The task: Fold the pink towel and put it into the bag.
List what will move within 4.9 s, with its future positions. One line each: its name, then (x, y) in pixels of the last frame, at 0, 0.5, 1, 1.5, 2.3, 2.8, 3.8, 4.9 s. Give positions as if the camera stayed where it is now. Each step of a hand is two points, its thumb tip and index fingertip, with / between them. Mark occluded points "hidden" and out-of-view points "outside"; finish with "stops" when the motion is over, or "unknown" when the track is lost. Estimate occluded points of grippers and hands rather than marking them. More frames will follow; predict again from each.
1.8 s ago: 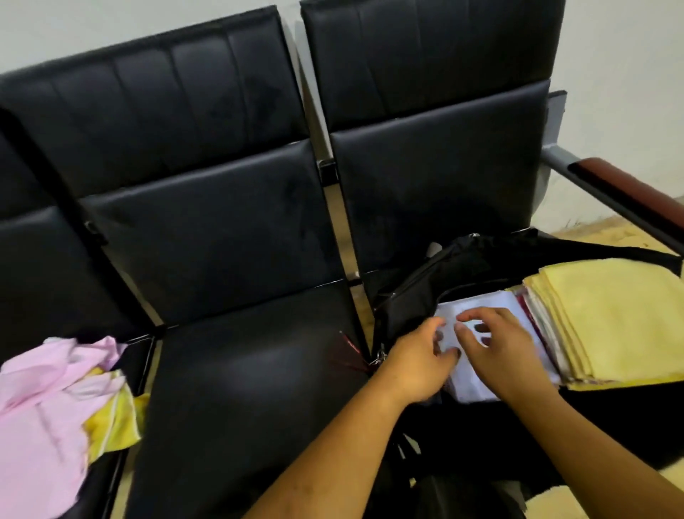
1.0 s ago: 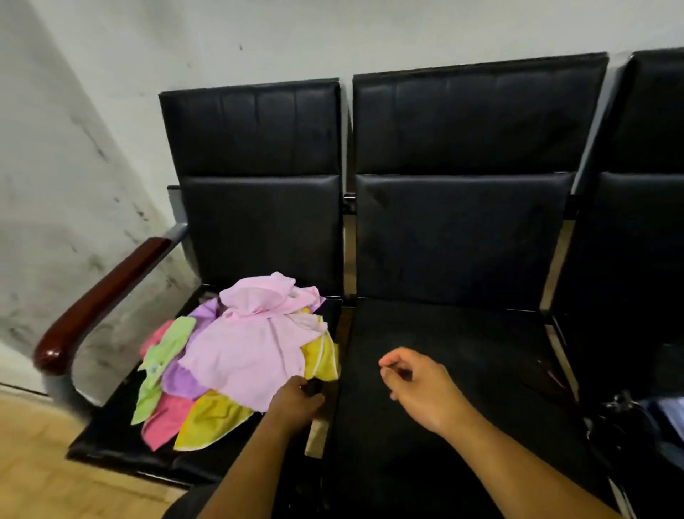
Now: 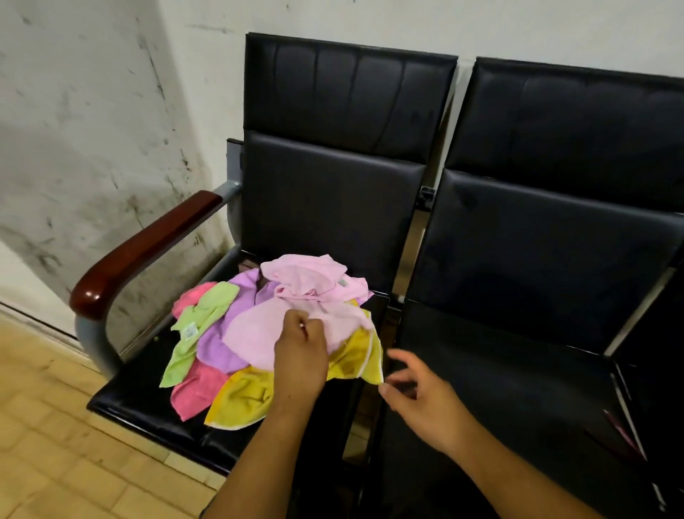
light pink towel: (273, 332) (377, 396) (573, 389) (571, 460) (577, 484) (583, 517) (615, 389) (614, 438)
left hand: (309, 318)/(314, 327) (377, 340)/(382, 337) (677, 461)/(648, 405) outside (621, 416)/(636, 431) (508, 426)/(497, 438) (563, 237)/(567, 262) (531, 394)/(550, 450)
right hand: (380, 386)/(383, 351) (433, 355)/(423, 360) (669, 312)/(634, 310) outside outside outside outside outside

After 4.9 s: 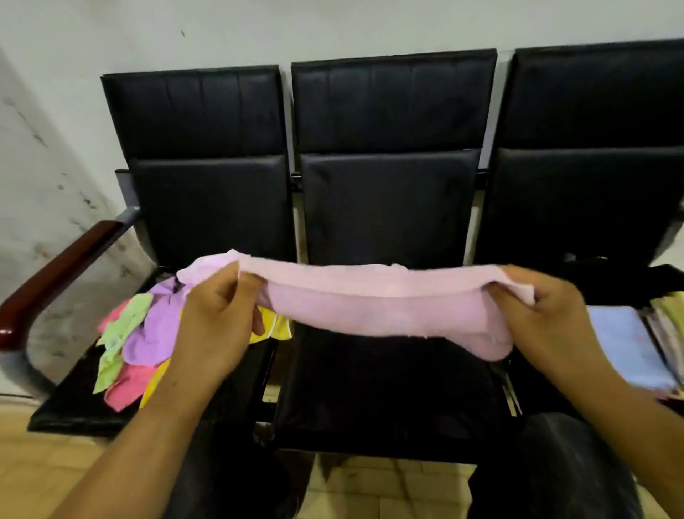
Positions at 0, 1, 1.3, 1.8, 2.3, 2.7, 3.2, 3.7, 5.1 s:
light pink towel: (385, 302) (373, 343) (375, 340) (377, 334) (379, 333) (379, 333) (382, 260) (382, 288) (373, 382)
left hand: (248, 267)/(268, 295) (320, 313)/(324, 312) (321, 315)/(327, 315) (326, 303)/(330, 303) (320, 287)/(318, 288) (323, 295)/(323, 294) (305, 223)/(307, 219) (287, 227)/(290, 225) (299, 361)/(298, 357)
right hand: (492, 285)/(477, 287) (404, 311)/(404, 309) (409, 320)/(409, 322) (419, 293)/(421, 293) (426, 289)/(425, 290) (429, 294)/(435, 294) (456, 216)/(455, 216) (462, 218)/(462, 221) (445, 365)/(446, 367)

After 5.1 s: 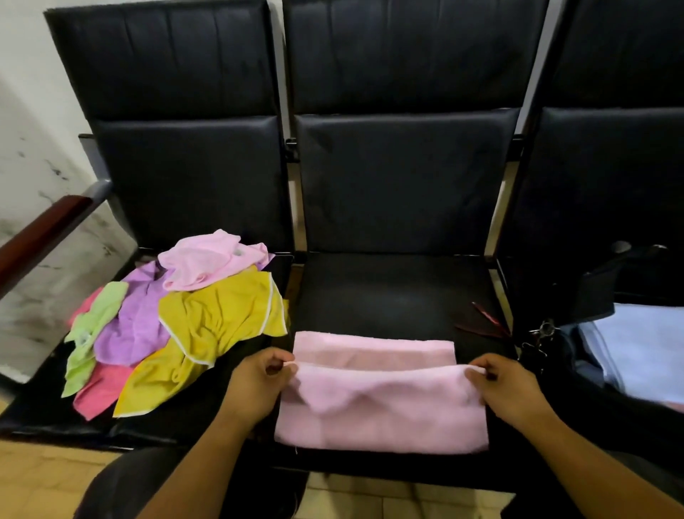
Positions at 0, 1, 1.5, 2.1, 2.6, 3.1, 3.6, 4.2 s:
light pink towel: (382, 396) (372, 364) (361, 364) (311, 353) (299, 358) (291, 362) (304, 365) (396, 355)
left hand: (294, 368)/(293, 364) (406, 418)/(396, 383) (383, 392)/(377, 370) (305, 359)/(298, 351) (305, 373)/(292, 350) (297, 368)/(282, 345) (291, 377)/(282, 357) (363, 344)/(375, 359)
right hand: (468, 375)/(469, 379) (447, 405)/(477, 413) (442, 390)/(446, 398) (306, 400)/(302, 364) (328, 361)/(336, 355) (319, 329)/(321, 322) (344, 370)/(355, 382) (410, 350)/(412, 337)

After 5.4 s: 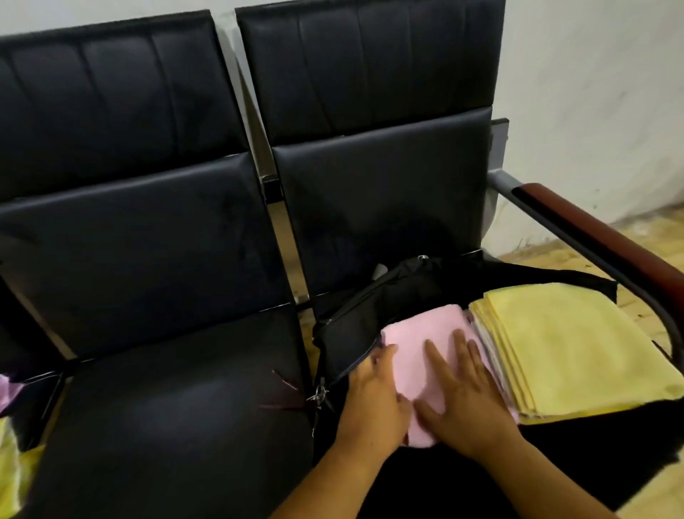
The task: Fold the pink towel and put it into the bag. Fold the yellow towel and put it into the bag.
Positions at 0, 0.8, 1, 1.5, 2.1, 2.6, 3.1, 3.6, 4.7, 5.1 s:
yellow towel with white trim: (11, 471) (11, 471) (11, 471) (11, 471) outside outside (55, 442) (140, 496) (182, 424) outside
left hand: (401, 393)/(400, 338) (394, 387)/(386, 341) (311, 378)/(313, 343) outside outside outside outside outside outside unknown
right hand: (413, 393)/(432, 333) (413, 365)/(421, 327) (328, 369)/(322, 344) outside outside outside outside outside (107, 385)/(119, 379) outside

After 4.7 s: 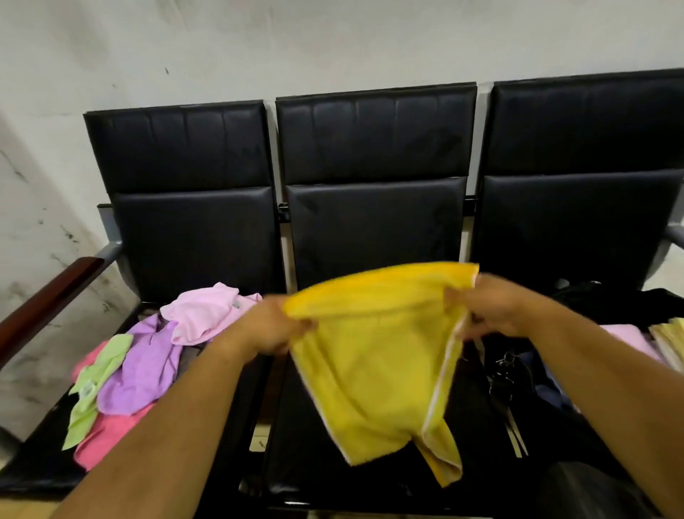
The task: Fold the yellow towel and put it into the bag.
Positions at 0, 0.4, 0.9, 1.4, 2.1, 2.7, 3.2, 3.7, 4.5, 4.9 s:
yellow towel with white trim: (379, 358) (349, 173) (355, 390) (369, 422) (350, 400) (353, 380) (361, 332) (368, 364) (381, 355) (378, 362)
left hand: (316, 328)/(310, 324) (274, 156)/(261, 122) (309, 423)/(303, 413) (288, 383)/(275, 410) (276, 355)/(276, 344) (283, 328)/(275, 327) (281, 311)/(283, 298) (266, 310)/(271, 300) (274, 326)/(279, 327) (274, 332)/(282, 323)
right hand: (442, 294)/(438, 296) (462, 83)/(453, 90) (453, 372)/(453, 386) (421, 352)/(425, 375) (379, 331)/(385, 313) (400, 300)/(401, 307) (448, 285)/(441, 273) (463, 290)/(456, 299) (469, 275)/(463, 284) (461, 285)/(455, 289)

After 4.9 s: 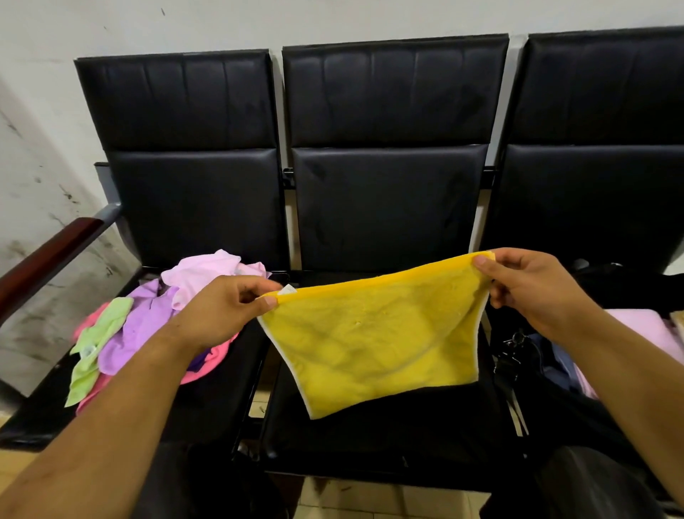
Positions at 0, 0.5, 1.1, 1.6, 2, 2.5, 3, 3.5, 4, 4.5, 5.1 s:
yellow towel with white trim: (383, 335) (375, 278) (368, 383) (373, 394) (370, 387) (366, 388) (351, 380) (321, 376) (324, 384) (480, 351) (628, 344)
left hand: (276, 299)/(284, 291) (267, 224)/(271, 217) (275, 415)/(280, 411) (297, 365)/(296, 360) (300, 350)/(298, 345) (407, 453)/(395, 422) (318, 373)/(321, 368) (299, 381)/(291, 365) (286, 390)/(280, 373) (466, 332)/(443, 321) (602, 355)/(562, 331)
right hand: (478, 258)/(471, 262) (478, 195)/(474, 195) (479, 391)/(475, 391) (442, 357)/(446, 358) (431, 347)/(438, 342) (431, 401)/(457, 422) (401, 366)/(407, 357) (317, 410)/(322, 377) (328, 377)/(337, 378) (501, 348)/(500, 340) (636, 360)/(661, 327)

